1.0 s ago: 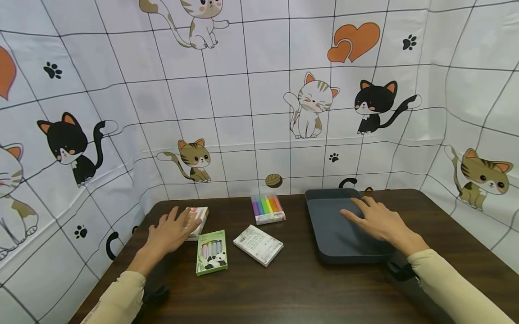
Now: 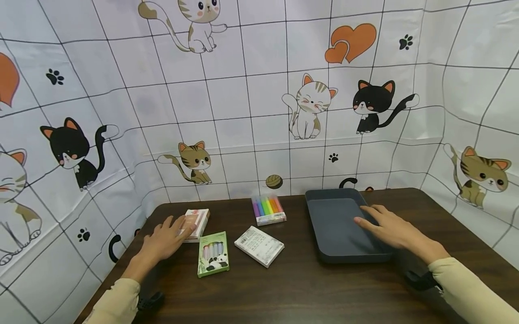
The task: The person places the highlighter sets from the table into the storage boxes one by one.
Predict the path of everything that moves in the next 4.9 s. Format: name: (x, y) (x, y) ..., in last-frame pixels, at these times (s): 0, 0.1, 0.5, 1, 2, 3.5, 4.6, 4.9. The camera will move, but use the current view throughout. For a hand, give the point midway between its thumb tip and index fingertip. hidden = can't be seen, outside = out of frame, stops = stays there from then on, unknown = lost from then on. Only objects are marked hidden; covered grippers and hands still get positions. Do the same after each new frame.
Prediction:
right hand: (354, 213) (355, 214) (361, 217) (372, 225) (372, 232) stops

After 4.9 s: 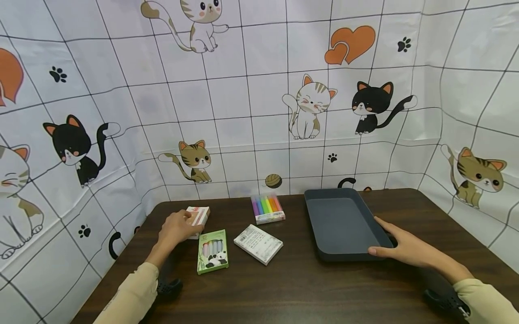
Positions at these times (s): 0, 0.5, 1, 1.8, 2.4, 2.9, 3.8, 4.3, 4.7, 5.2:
white and tan highlighter box: (197, 219) (197, 209) (206, 206) (242, 196) (243, 196) (261, 194) (276, 194) (291, 196) (300, 202) (309, 208)
left hand: (194, 220) (193, 208) (204, 205) (238, 196) (241, 197) (258, 196) (273, 197) (287, 199) (294, 206) (303, 211)

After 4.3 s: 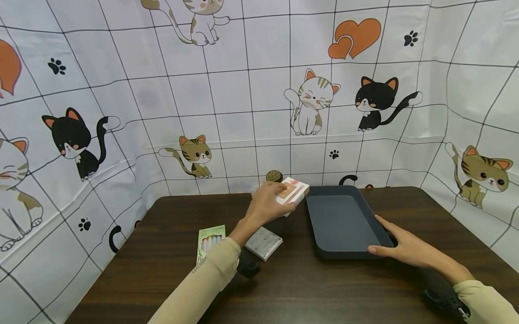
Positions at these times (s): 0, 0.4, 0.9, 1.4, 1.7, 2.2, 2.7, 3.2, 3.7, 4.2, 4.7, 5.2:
white and tan highlighter box: (292, 193) (300, 199) (310, 205) (321, 209) (326, 212) (337, 216) (343, 221) (350, 225) (344, 237) stops
left hand: (288, 196) (295, 203) (304, 208) (315, 213) (320, 216) (330, 220) (336, 225) (343, 229) (342, 227) (340, 228) (324, 227) (318, 228)

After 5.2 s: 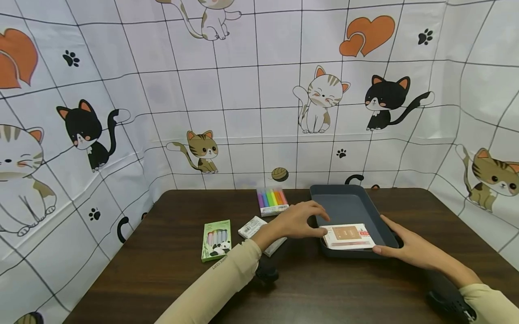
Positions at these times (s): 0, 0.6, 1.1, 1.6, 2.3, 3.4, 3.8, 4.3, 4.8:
left hand: (324, 227) (312, 226) (290, 223) (281, 225) (267, 222) (242, 225) (239, 224) (229, 226) (220, 229)

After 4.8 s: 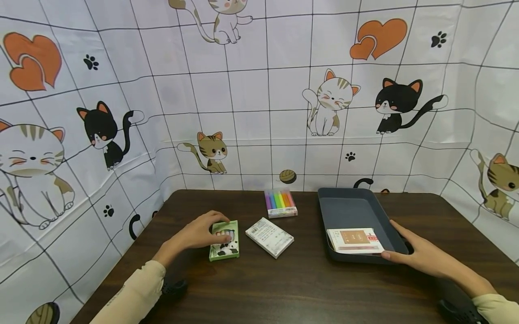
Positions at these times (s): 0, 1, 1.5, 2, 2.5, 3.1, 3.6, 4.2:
green panda highlighter box: (225, 240) (224, 240) (224, 236) (224, 233) (234, 222) (241, 213) (255, 211) (273, 211)
left hand: (228, 229) (226, 239) (226, 237) (225, 235) (237, 225) (243, 215) (256, 214) (274, 214)

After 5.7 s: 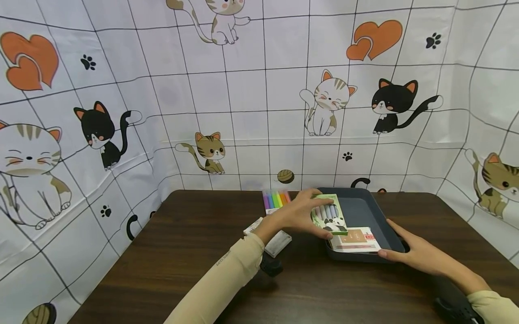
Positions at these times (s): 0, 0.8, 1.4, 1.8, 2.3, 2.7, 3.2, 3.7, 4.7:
green panda highlighter box: (328, 215) (354, 219) (353, 223) (353, 226) (348, 233) stops
left hand: (328, 218) (352, 222) (352, 225) (351, 228) (349, 227) (348, 227) (346, 226) (323, 221) (304, 224)

